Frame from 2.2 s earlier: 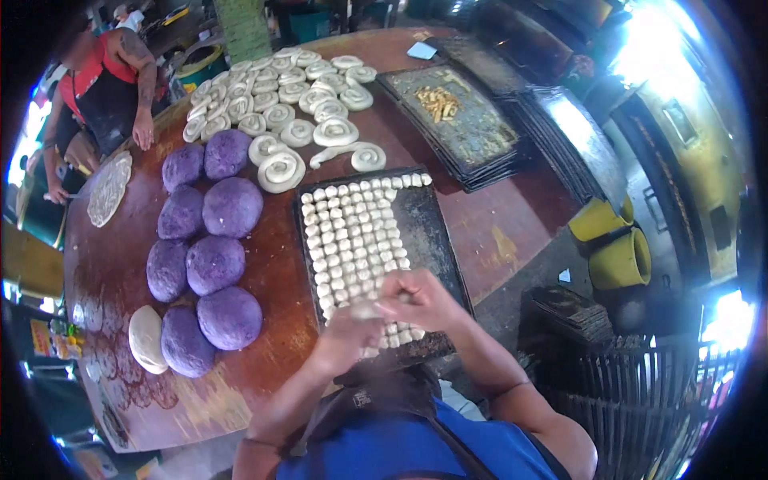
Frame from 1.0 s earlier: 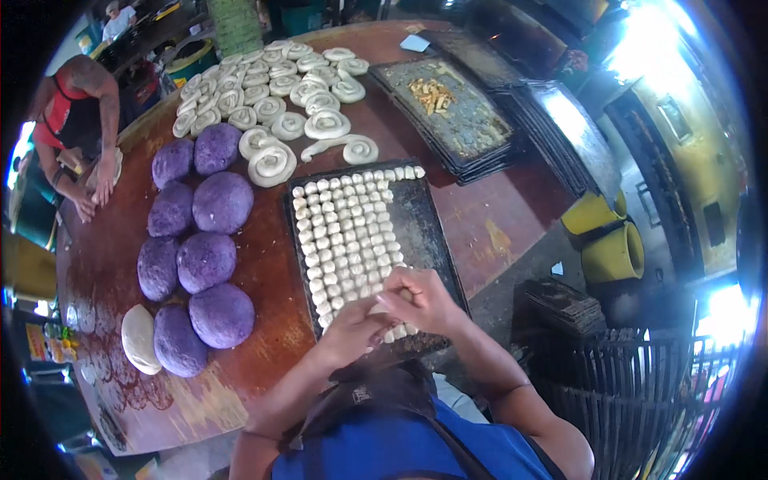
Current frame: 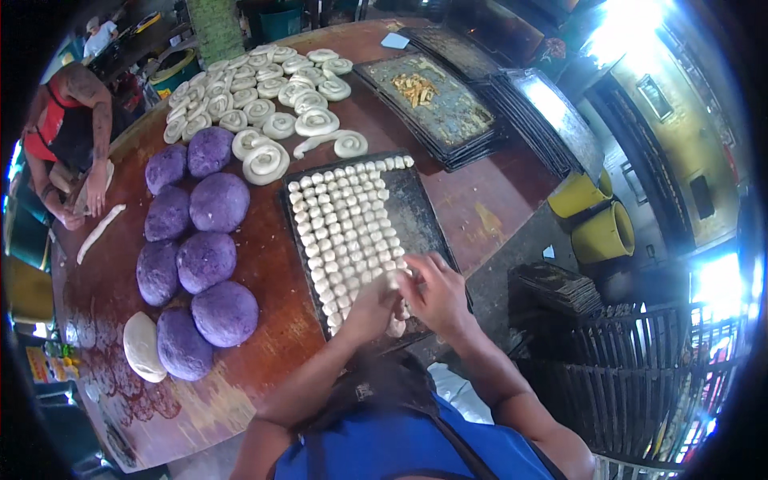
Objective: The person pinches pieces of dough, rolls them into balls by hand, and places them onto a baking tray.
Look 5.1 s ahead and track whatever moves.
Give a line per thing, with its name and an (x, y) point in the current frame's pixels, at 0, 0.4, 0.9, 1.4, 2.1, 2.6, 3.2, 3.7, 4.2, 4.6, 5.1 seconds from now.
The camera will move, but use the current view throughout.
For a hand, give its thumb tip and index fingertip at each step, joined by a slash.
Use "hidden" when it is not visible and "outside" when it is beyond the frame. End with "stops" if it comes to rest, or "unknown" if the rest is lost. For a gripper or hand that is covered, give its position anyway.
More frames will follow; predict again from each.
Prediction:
white dough rope: (394, 288) (363, 277) (373, 309) (381, 284) (377, 308) (362, 283) (384, 322) (383, 297) (327, 275) (374, 292) (288, 258)
small white dough ball: hidden hidden hidden (419, 267) (405, 235) (396, 216) stops
small white dough ball: hidden hidden hidden hidden hidden (425, 266) hidden hidden (401, 225) stops
left hand: (401, 289)/(405, 287) (354, 264)/(360, 276) (391, 295)/(385, 267) (380, 282)/(390, 273) (385, 301)/(382, 277) (389, 297)/(391, 291) (381, 310)/(379, 276) (394, 303)/(405, 300) (342, 282)/(340, 271) (388, 315)/(394, 302) (336, 268)/(339, 269)
right hand: (398, 280)/(399, 264) (389, 216)/(392, 213) (390, 309)/(384, 288) (394, 272)/(403, 268) (386, 306)/(381, 293) (398, 267)/(406, 267) (388, 319)/(382, 289) (392, 284)/(400, 282) (392, 241)/(398, 225) (389, 309)/(383, 288) (409, 264)/(415, 261)

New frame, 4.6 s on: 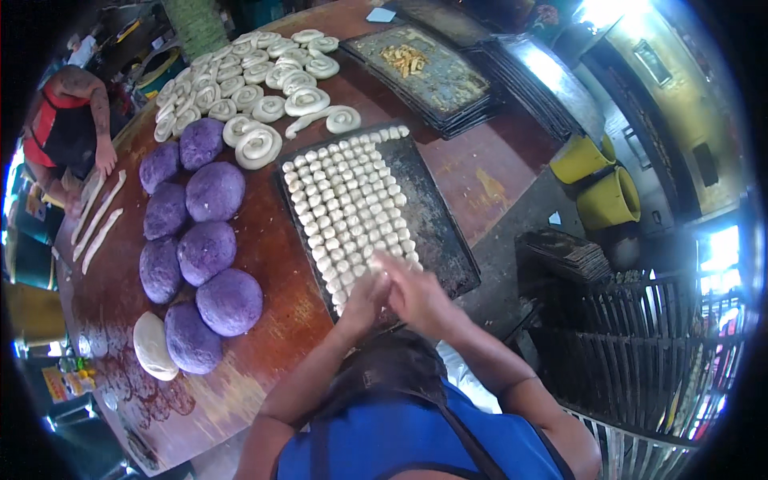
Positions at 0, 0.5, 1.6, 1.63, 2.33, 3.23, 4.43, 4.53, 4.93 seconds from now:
white dough rope: (377, 266) (285, 239) (364, 269) (324, 248) (301, 304) (316, 336) hidden hidden hidden
coiled white dough rope: (268, 109) (268, 109) (268, 109) (268, 109) (268, 109) (267, 105) (287, 306) (306, 302) (303, 319)
left hand: (393, 290)/(398, 276) (335, 246)/(339, 246) (372, 277)/(385, 271) (355, 259)/(365, 257) (308, 302)/(319, 304) (314, 335)/(313, 335) (291, 317)/(293, 311) (271, 303)/(282, 301) (341, 304)/(326, 279)
right hand: (393, 283)/(385, 262) (411, 236)/(417, 233) (404, 274)/(410, 267) (412, 277)/(415, 270) (430, 237)/(432, 227) (265, 104)/(272, 99) (281, 296)/(257, 275) (316, 265)/(294, 252) (362, 283)/(355, 275)

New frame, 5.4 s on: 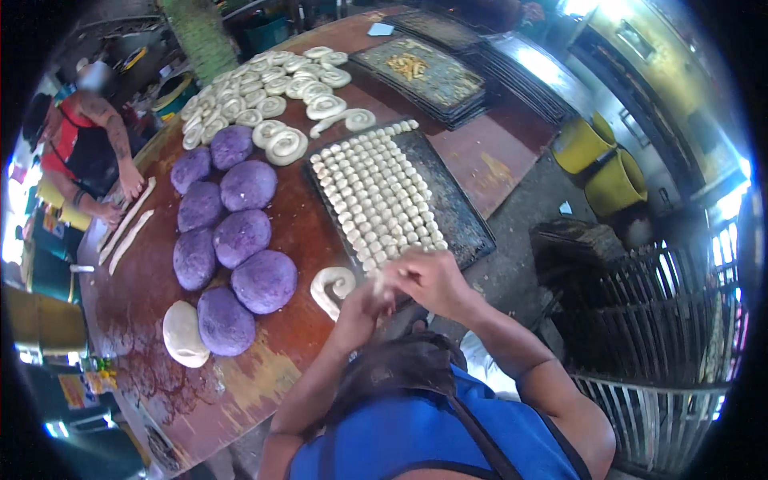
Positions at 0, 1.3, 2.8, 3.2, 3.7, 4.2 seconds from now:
coiled white dough rope: (334, 289) (344, 283) (350, 283) (363, 265) (358, 274) (384, 249)
left hand: (393, 298)/(398, 288) (391, 284)/(397, 278) (403, 287)/(411, 282) (397, 249)/(402, 267) (405, 286)/(406, 275) (395, 257)/(405, 256)
right hand: (392, 277)/(382, 263) (396, 282)/(391, 264) (397, 270)/(400, 259) (439, 231)/(442, 227) (406, 290)/(401, 272) (435, 261)/(440, 262)

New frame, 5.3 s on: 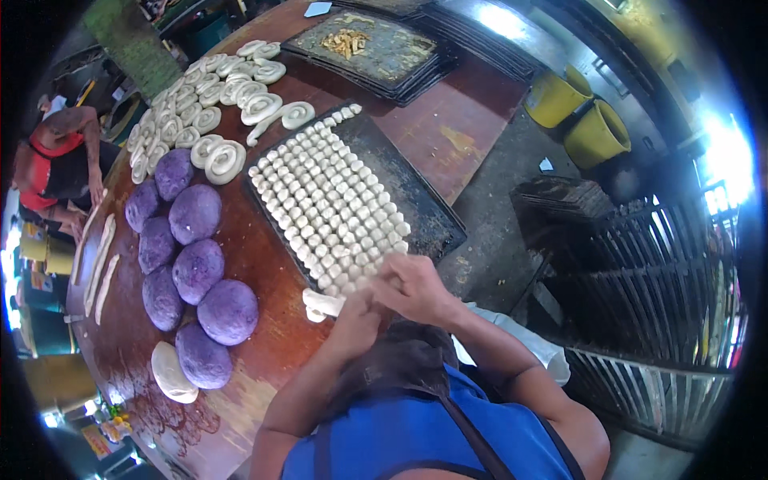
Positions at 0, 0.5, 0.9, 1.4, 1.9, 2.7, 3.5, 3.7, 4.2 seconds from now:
coiled white dough rope: (322, 305) (339, 281) (314, 308) (290, 252) (305, 272) (289, 259) (293, 274) (294, 263) (333, 237)
left hand: (382, 297)/(395, 293) (337, 262)/(334, 252) (351, 280)/(360, 267) (281, 224)/(294, 232) (336, 247)/(328, 228) (333, 222)/(338, 226) (342, 228)/(354, 226) (300, 221)/(316, 225) (317, 222)/(300, 204)
right hand: (376, 283)/(386, 277) (407, 241)/(407, 228) (357, 297)/(341, 276) (335, 162)/(342, 162) (346, 230)/(331, 200) (343, 143)/(344, 139) (330, 231)/(333, 214) (350, 208)/(356, 205) (346, 172)/(344, 149)

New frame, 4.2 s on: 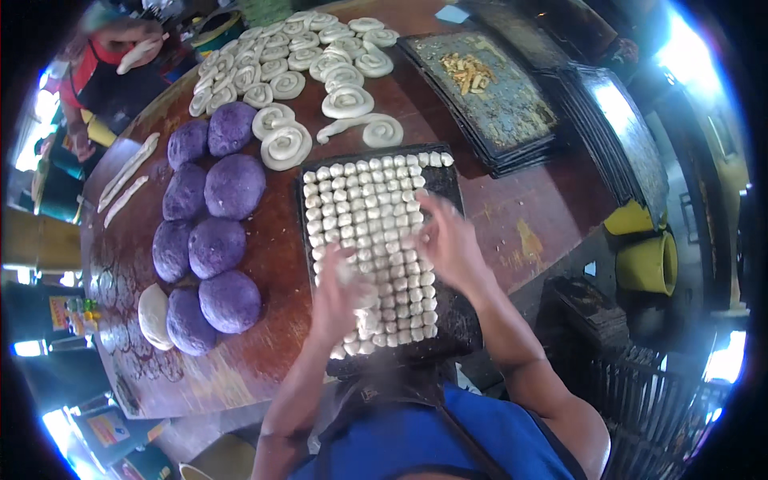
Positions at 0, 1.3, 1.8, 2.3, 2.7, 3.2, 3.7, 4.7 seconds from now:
coiled white dough rope: (364, 302) (400, 341) (404, 318) (366, 298) (400, 310) (357, 301) (394, 356) (371, 315)
left hand: (355, 279)/(346, 250) (403, 328)/(403, 291) (412, 328)/(424, 320) (349, 278)/(353, 268) (419, 316)/(429, 316) (365, 293)/(367, 301) (398, 344)/(405, 312) (360, 294)/(365, 289)
right hand: (408, 244)/(418, 214) (400, 338)/(406, 312) (405, 309)/(417, 305) (423, 230)/(431, 212) (410, 334)/(412, 312) (432, 250)/(439, 246) (397, 360)/(395, 335) (429, 249)/(439, 234)

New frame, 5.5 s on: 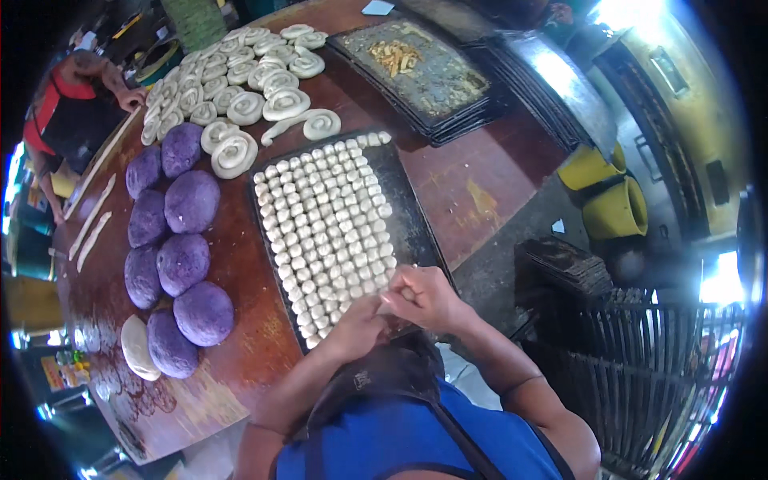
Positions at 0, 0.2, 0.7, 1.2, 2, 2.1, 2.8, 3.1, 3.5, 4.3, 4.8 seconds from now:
coiled white dough rope: (384, 305) (346, 291) (379, 348) (385, 314) (367, 332) (370, 335) (334, 302) (374, 357) (378, 359) (387, 362) hidden
left hand: (384, 309)/(392, 303) (344, 295)/(352, 295) (378, 324)/(379, 296) (393, 312)/(402, 308) (380, 338)/(383, 307) (385, 329)/(392, 316) (346, 296)/(354, 303) (377, 342)/(374, 312) (397, 335)/(405, 327) (378, 343)/(378, 305) (401, 338)/(407, 336)
right hand: (390, 287)/(401, 286) (398, 236)/(401, 231) (381, 342)/(377, 320) (389, 302)/(400, 304) (373, 348)/(367, 318) (374, 339)/(378, 312) (398, 244)/(404, 235) (376, 357)/(372, 331) (388, 315)/(395, 309) (383, 363)/(385, 340) (394, 327)/(401, 326)

